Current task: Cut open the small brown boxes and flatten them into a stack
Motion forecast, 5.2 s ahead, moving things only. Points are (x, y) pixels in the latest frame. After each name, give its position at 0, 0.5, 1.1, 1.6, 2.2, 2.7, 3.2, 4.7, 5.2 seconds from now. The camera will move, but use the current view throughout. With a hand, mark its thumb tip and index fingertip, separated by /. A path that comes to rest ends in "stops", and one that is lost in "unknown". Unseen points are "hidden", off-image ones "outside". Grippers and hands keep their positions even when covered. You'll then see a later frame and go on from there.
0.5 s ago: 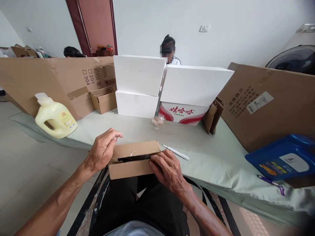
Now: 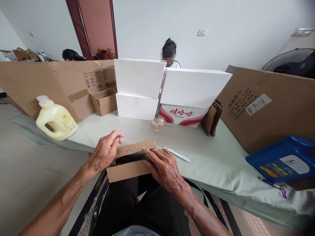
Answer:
small brown cardboard box: (132, 161) (133, 168) (136, 165) (132, 168) (131, 175) (132, 172) stops
left hand: (118, 137)/(123, 140) (116, 146)/(121, 153) (125, 154)/(127, 152) (128, 149)/(127, 151) (125, 146)/(129, 147) (117, 151)/(118, 160) (119, 154)/(119, 162) (131, 160)/(132, 165) (129, 157)/(126, 165)
right hand: (146, 159)/(143, 150) (147, 169)/(144, 160) (148, 158)/(147, 150) (136, 152)/(133, 156) (138, 174)/(134, 158) (140, 169)/(139, 159) (141, 168)/(139, 158) (139, 167)/(139, 157) (137, 170)/(139, 157)

